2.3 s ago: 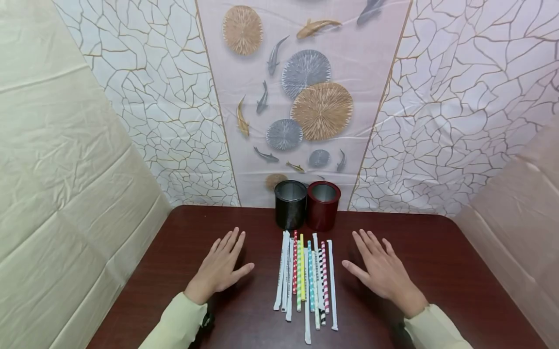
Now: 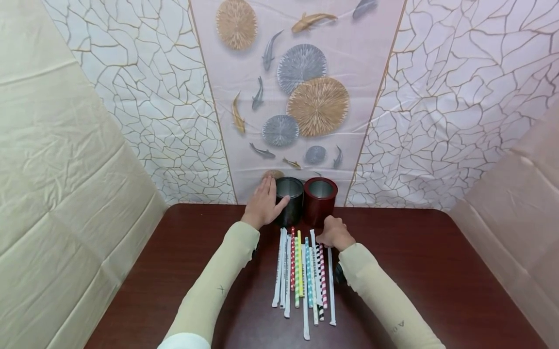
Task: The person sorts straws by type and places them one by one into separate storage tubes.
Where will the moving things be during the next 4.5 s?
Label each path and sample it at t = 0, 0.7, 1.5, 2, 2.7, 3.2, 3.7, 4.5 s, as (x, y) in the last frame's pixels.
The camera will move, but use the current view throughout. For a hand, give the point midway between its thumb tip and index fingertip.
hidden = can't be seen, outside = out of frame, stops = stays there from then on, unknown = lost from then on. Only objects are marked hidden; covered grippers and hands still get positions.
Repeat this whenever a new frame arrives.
pink and white striped straw: (322, 272) (323, 274) (325, 247) (315, 200) (302, 163) (295, 186) (296, 192) (296, 192)
right hand: (325, 238) (326, 237) (325, 211) (323, 163) (317, 136) (308, 154) (321, 160) (331, 199)

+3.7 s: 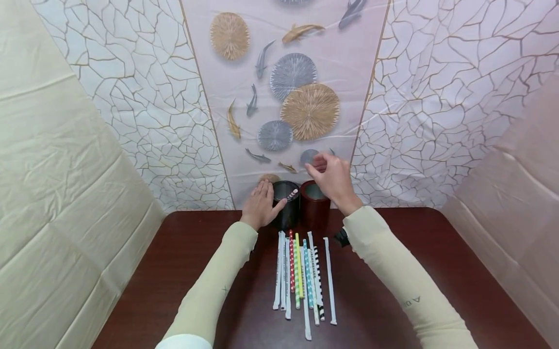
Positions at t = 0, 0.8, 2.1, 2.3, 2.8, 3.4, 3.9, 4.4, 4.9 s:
black and white striped straw: (319, 283) (319, 283) (319, 283) (318, 283) (322, 281) (325, 280) (324, 278) (326, 258) (329, 233)
right hand: (314, 162) (326, 200) (323, 253) (324, 253) (321, 252) (322, 251) (320, 245) (324, 231) (329, 204)

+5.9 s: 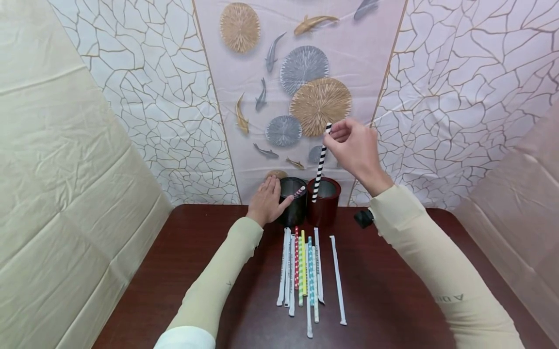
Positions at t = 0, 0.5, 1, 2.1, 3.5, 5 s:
black and white striped straw: (321, 163) (306, 152) (296, 161) (302, 185) stops
right hand: (333, 134) (319, 129) (308, 142) (316, 160) (326, 220) (319, 249)

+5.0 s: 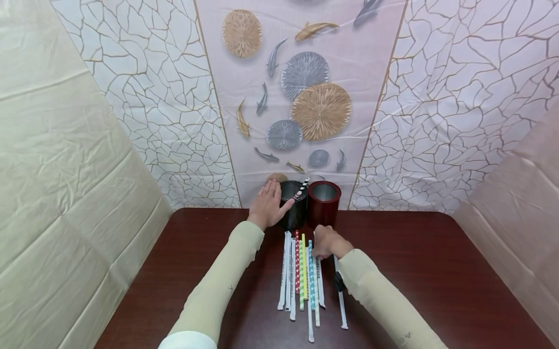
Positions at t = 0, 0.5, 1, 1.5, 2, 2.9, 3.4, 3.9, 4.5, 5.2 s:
pale cream patterned straw: (316, 288) (315, 288) (315, 288) (316, 288) (319, 287) (320, 270) (316, 238) (314, 207) (307, 171) (300, 159)
right hand: (319, 253) (316, 250) (315, 249) (315, 250) (317, 251) (318, 231) (320, 206) (322, 175) (321, 141) (315, 139)

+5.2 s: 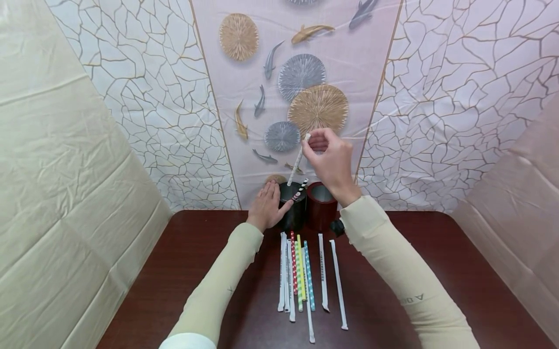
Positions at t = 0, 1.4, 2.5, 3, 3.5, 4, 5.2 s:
pale cream patterned straw: (298, 160) (299, 195) stops
right hand: (312, 140) (312, 165) (318, 219) (317, 241) (313, 244) (309, 243) (312, 235)

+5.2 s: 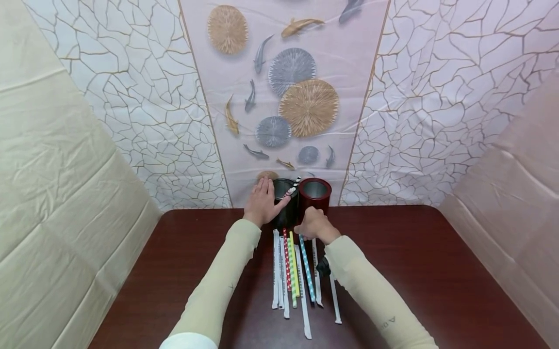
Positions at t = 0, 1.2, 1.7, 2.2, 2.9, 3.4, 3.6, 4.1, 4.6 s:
blue and white patterned straw: (307, 267) (303, 208) (290, 163) (293, 152) (290, 185) stops
right hand: (303, 231) (300, 170) (300, 133) (307, 131) (299, 150) (304, 159) (303, 169) (300, 198) (301, 225)

